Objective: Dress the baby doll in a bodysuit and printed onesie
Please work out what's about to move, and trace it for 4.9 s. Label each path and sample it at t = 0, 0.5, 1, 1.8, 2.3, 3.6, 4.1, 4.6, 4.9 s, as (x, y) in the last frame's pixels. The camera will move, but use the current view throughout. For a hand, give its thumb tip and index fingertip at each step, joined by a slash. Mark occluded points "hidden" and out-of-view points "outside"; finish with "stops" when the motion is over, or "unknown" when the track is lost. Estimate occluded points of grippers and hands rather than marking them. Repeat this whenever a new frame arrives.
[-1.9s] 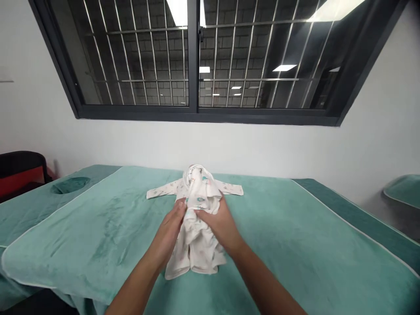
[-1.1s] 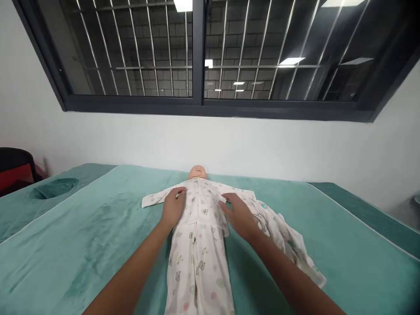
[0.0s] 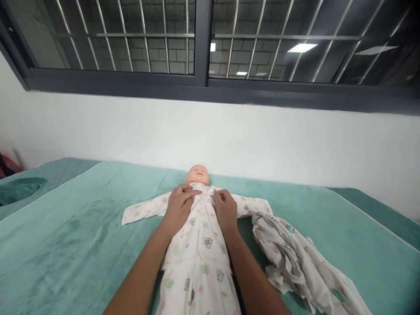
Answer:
white baby top with green prints: (199, 223) (199, 223) (200, 224) (199, 226) (200, 228) (232, 213) (239, 217) (248, 216) (251, 216)
left hand: (191, 195)/(201, 192) (191, 198)/(203, 193) (193, 198)/(204, 197) (201, 211)/(202, 213) (202, 210)/(204, 214) (155, 199)/(157, 192) (147, 204)/(150, 193) (165, 195)/(170, 191) (160, 195)/(164, 191)
right hand: (216, 190)/(215, 199) (204, 198)/(207, 204) (206, 195)/(207, 200) (204, 216)/(212, 223) (208, 215)/(210, 221) (257, 201)/(255, 205) (276, 218)/(271, 214) (224, 223)/(220, 204) (217, 208)/(212, 203)

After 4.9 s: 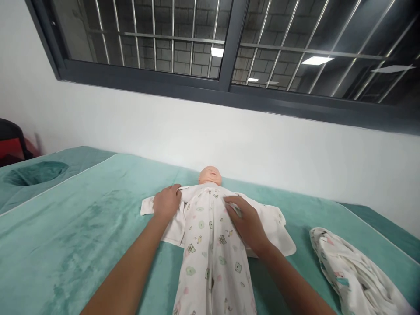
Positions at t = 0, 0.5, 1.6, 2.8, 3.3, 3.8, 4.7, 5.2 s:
baby doll: (209, 215) (207, 215) (219, 217) (210, 218) (205, 217) (199, 210) (208, 214) (208, 214)
white baby top with green prints: (262, 220) (257, 217) (181, 222) (250, 230) (253, 231) (250, 226) (264, 234) (264, 234)
white baby pants with green prints: (213, 258) (213, 258) (213, 258) (213, 258) (213, 258) (213, 258) (213, 258) (221, 277)
left hand: (176, 192)/(179, 188) (178, 191)/(178, 193) (174, 195)/(177, 193) (234, 205)/(234, 201) (237, 205)/(238, 201) (231, 191)/(232, 188) (203, 199)/(198, 193) (205, 202)/(200, 211)
right hand: (235, 209)/(229, 204) (182, 200)/(183, 199) (187, 198)/(191, 192) (257, 206)/(251, 203) (260, 204)/(254, 206) (274, 205)/(267, 205) (225, 214)/(225, 200) (227, 211)/(232, 212)

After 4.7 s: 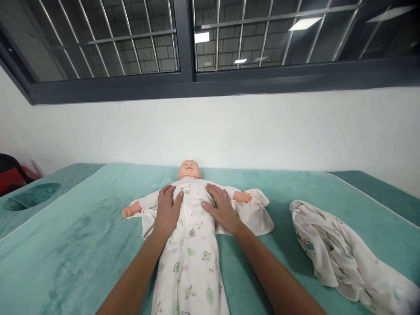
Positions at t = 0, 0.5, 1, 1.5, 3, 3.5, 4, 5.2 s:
baby doll: (190, 206) (190, 206) (190, 206) (190, 206) (190, 206) (190, 206) (191, 208) (122, 191)
white baby pants with green prints: (190, 254) (192, 261) (187, 294) outside outside hidden (135, 312) (146, 257)
left hand: (180, 193)/(177, 189) (179, 196)/(176, 205) (172, 241)/(172, 221) (165, 282)/(164, 257) unknown
right hand: (202, 204)/(204, 190) (202, 200)/(209, 201) (208, 239)/(211, 226) (207, 265)/(211, 258) unknown

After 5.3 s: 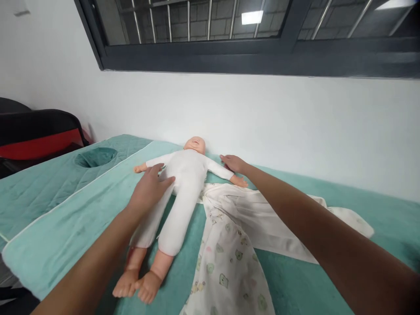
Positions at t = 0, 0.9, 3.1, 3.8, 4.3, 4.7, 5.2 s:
white baby top with green prints: (262, 220) (255, 244) hidden hidden hidden hidden hidden
white baby pants with green prints: (226, 265) (313, 310) hidden hidden hidden hidden hidden
left hand: (172, 178)/(167, 166) (320, 253)/(327, 230) outside outside (322, 250)/(312, 243) (247, 246)/(236, 230) outside
right hand: (220, 155)/(223, 166) outside/(323, 257) outside unknown

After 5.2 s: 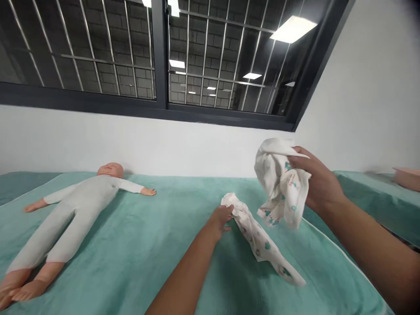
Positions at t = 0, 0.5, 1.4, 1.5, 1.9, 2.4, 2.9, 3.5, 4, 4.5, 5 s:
white baby top with teal prints: (282, 182) (192, 233) (138, 297) (135, 287) (145, 249) outside (141, 278) (155, 255) (169, 240) (176, 226) (177, 224)
white baby pants with teal prints: (257, 236) (271, 221) stops
left hand: (236, 204)/(233, 206) (189, 211)/(192, 207) (144, 226)/(155, 220) (140, 238)/(147, 224) (137, 216)/(142, 221) (125, 229)/(137, 239) (148, 238)/(142, 244) (96, 220)/(105, 216) (86, 215)/(103, 200) (135, 203)/(135, 200) (165, 207)/(166, 197)
right hand: (287, 157)/(288, 157) (202, 213)/(196, 210) (161, 233)/(166, 230) (172, 221)/(172, 221) (169, 242)/(172, 234) (141, 288)/(154, 260) (179, 232)/(183, 234) (212, 208)/(210, 208) (229, 206)/(223, 203) (212, 198)/(210, 195) (187, 206)/(186, 200)

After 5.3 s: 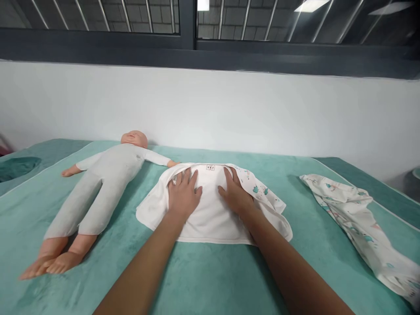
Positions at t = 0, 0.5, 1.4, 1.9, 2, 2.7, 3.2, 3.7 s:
left hand: (200, 187)/(196, 171) (200, 182)/(194, 170) (196, 182)/(194, 176) (218, 229)/(220, 210) (208, 237)/(213, 223) (176, 219)/(180, 222) (151, 199)/(147, 205) (130, 176)/(131, 170)
right hand: (222, 186)/(225, 168) (217, 183)/(219, 170) (217, 181)/(218, 172) (223, 210)/(219, 194) (231, 231)/(228, 213) (240, 234)/(242, 241) (180, 192)/(183, 181) (184, 191)/(189, 179)

